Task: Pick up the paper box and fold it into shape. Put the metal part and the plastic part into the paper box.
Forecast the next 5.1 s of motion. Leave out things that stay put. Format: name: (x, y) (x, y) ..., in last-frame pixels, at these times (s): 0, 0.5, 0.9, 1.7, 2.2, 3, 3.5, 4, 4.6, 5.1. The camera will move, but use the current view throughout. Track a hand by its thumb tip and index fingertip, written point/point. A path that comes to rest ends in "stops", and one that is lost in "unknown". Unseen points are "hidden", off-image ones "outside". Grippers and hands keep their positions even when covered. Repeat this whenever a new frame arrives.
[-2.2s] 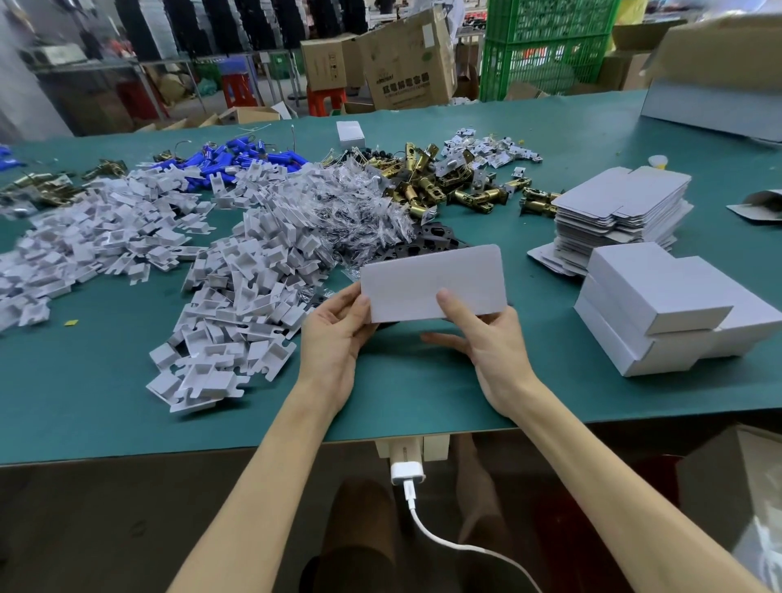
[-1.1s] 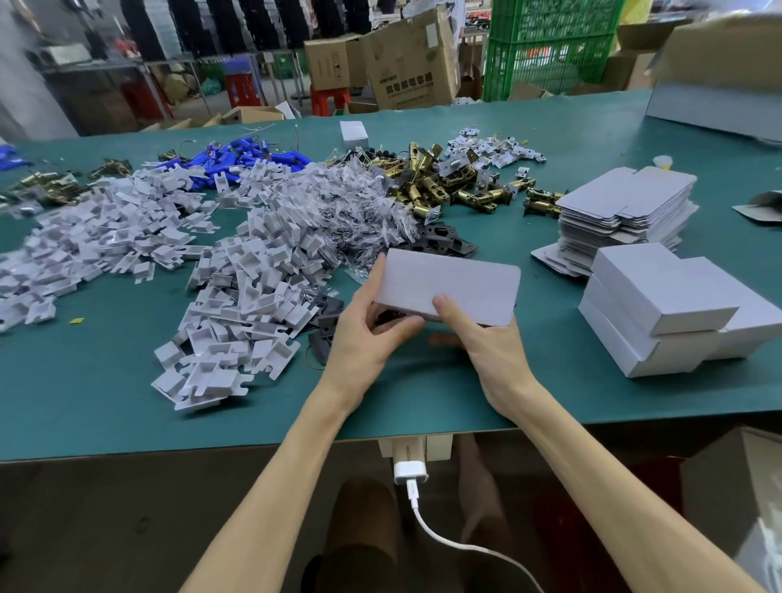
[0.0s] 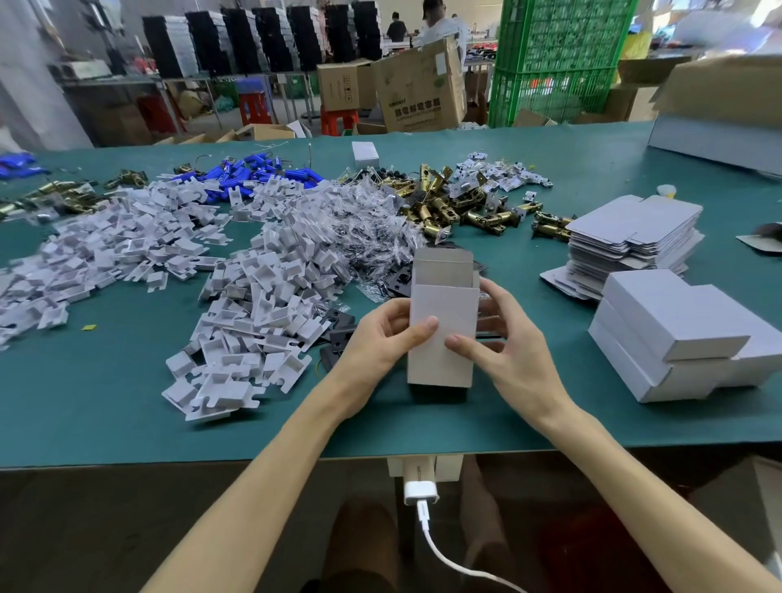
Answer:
white paper box: (441, 325) (404, 302) (410, 302) (426, 307) (428, 317) (429, 339) (428, 309) (418, 331) (420, 311) (420, 312)
brass door latch: hidden hidden hidden (468, 176) (425, 241) hidden hidden hidden hidden hidden
small white plastic part: hidden hidden hidden hidden hidden hidden hidden (344, 275) (424, 253) hidden
left hand: (433, 319)/(432, 305) (392, 286)/(408, 293) (393, 286)/(409, 290) (429, 309)/(431, 292) (431, 316)/(433, 295) (426, 327)/(427, 312) (427, 312)/(430, 300) (387, 317)/(397, 315) (411, 299)/(424, 304) (412, 300)/(426, 302)
right hand: (445, 339)/(473, 276) (441, 253)/(449, 238) (438, 237)/(445, 233) (451, 194)/(465, 165) (401, 270)/(416, 238) (395, 254)/(385, 251) unknown

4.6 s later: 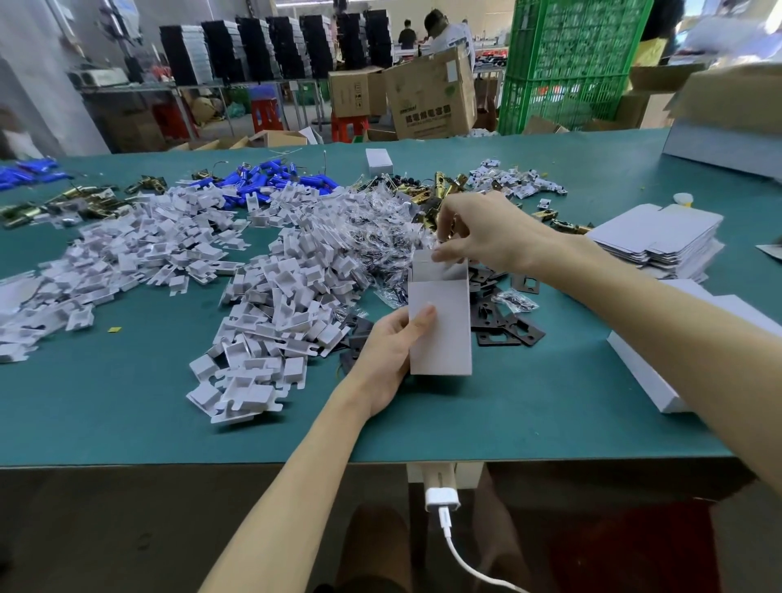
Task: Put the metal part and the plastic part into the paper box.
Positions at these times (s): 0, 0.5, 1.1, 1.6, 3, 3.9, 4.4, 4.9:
white paper box: (440, 318) (440, 319) (430, 314) (435, 314) (444, 321) (443, 324) (448, 345) (447, 301)
black strike plate: hidden hidden hidden (494, 299) (438, 247) hidden hidden hidden
left hand: (432, 306)/(443, 311) (433, 307)/(446, 309) (418, 301)/(433, 308) (421, 304)/(431, 305) (440, 315)/(444, 304) (439, 317)/(443, 313) (450, 335)/(443, 316) (424, 352)/(433, 333)
right hand: (430, 256)/(443, 238) (430, 252)/(431, 260) (473, 323)/(477, 310) (501, 297)/(495, 285) (439, 242)/(432, 231) (453, 274)/(430, 285) (397, 254)/(395, 271) (373, 303)/(368, 306)

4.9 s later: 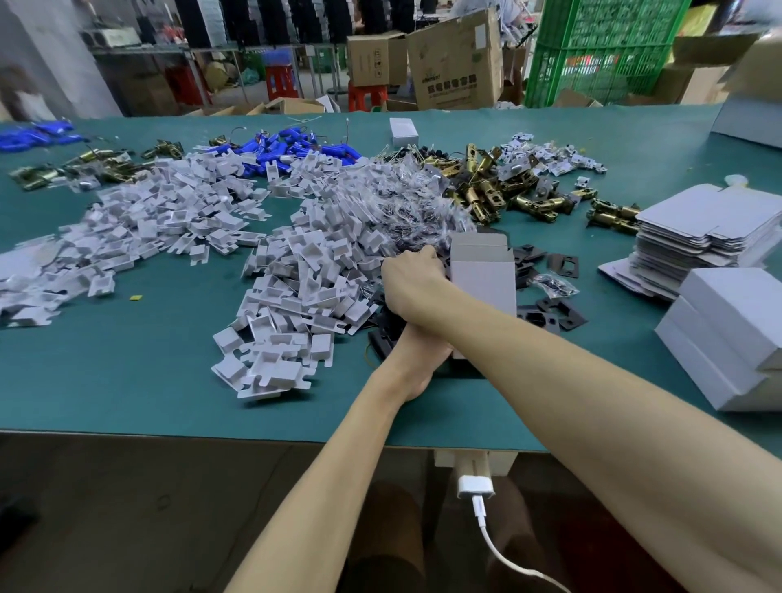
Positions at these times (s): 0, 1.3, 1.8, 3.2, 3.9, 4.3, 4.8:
white paper box: (484, 281) (483, 313) (481, 302) (479, 303) (480, 322) stops
left hand: (457, 334)/(468, 315) (490, 317)/(476, 298) (492, 315)/(477, 290) (471, 299)/(449, 251) (468, 289)/(470, 276) stops
right hand: (403, 281)/(397, 283) (415, 203)/(412, 192) (487, 239)/(491, 244) (502, 286)/(501, 247) (503, 292)/(507, 268) (499, 292)/(492, 278) (484, 288)/(495, 281)

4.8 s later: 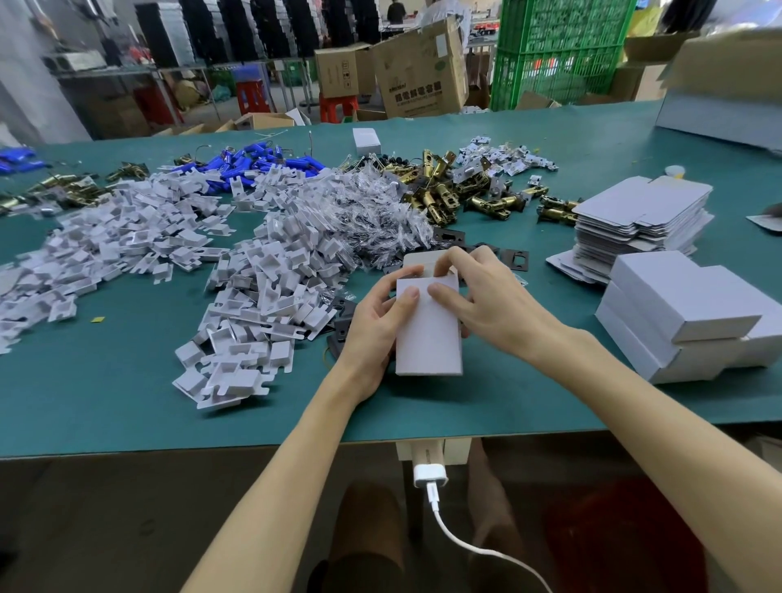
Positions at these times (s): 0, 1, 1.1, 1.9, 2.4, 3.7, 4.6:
white paper box: (429, 322) (427, 317) (427, 318) (428, 339) (429, 340) (432, 345) (425, 338)
left hand: (418, 288)/(421, 271) (416, 288)/(419, 271) (419, 287)/(422, 274) (410, 289)/(428, 293) (412, 289)/(428, 293) (411, 280)/(424, 297) (397, 292)/(385, 306)
right hand: (429, 285)/(439, 278) (443, 282)/(448, 261) (444, 287)/(446, 272) (451, 290)/(448, 303) (453, 291)/(456, 299) (453, 292)/(454, 292) (429, 312)/(425, 293)

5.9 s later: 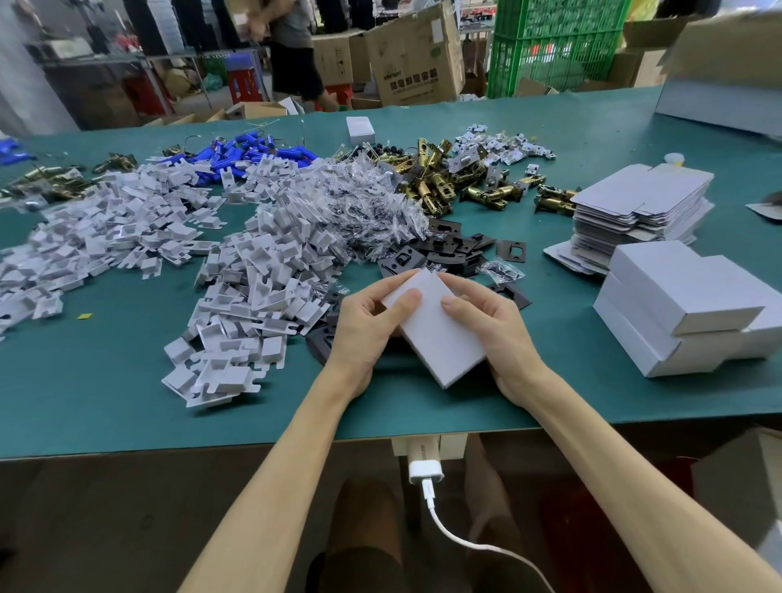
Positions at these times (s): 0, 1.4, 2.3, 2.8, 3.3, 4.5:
white paper box: (434, 328) (434, 331) (441, 328) (442, 329) (430, 323) (748, 253)
left hand: (413, 293)/(417, 277) (404, 287)/(402, 291) (424, 298)/(429, 271) (414, 295)/(429, 273) (403, 291)/(416, 276) (408, 293)/(434, 302)
right hand: (443, 299)/(435, 278) (441, 300)/(427, 279) (450, 294)/(439, 281) (446, 294)/(436, 282) (408, 314)/(430, 277) (698, 254)/(721, 217)

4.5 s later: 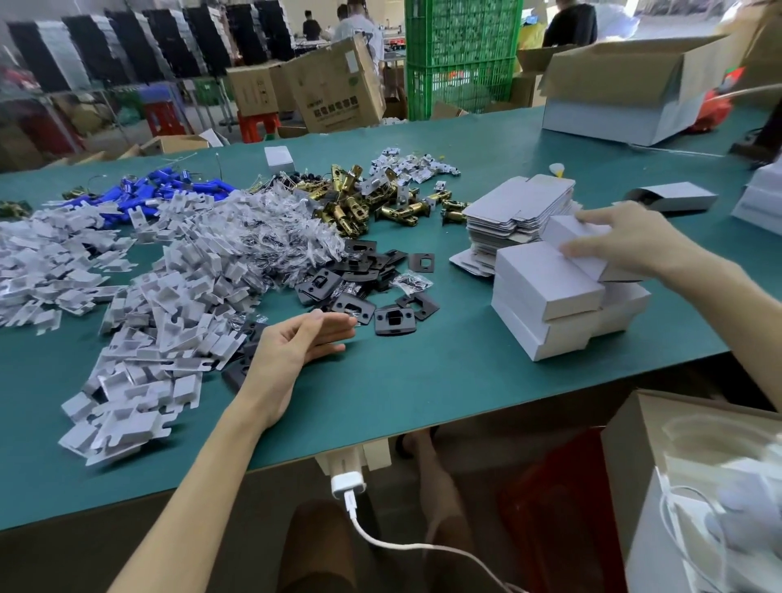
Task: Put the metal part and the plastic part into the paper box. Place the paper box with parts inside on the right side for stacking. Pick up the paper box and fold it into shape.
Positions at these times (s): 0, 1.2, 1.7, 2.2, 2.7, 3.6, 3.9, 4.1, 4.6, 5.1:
white paper box blank: (519, 199) (510, 198) (358, 212) (295, 278) (306, 287) (282, 296) (289, 294) (302, 299) (321, 318) (332, 324)
left hand: (319, 314)/(346, 319) (319, 312)/(345, 319) (292, 295)/(337, 304) (273, 292)/(286, 293) (303, 307)/(315, 303) unknown
right hand: (559, 250)/(575, 217) (489, 233)/(509, 227) (397, 202)/(376, 193) (347, 290)/(344, 278) (359, 307)/(377, 283) (330, 322)/(350, 317) (333, 312)/(341, 321) (344, 312)/(344, 330) (355, 296)/(373, 336) (362, 289)/(382, 334)

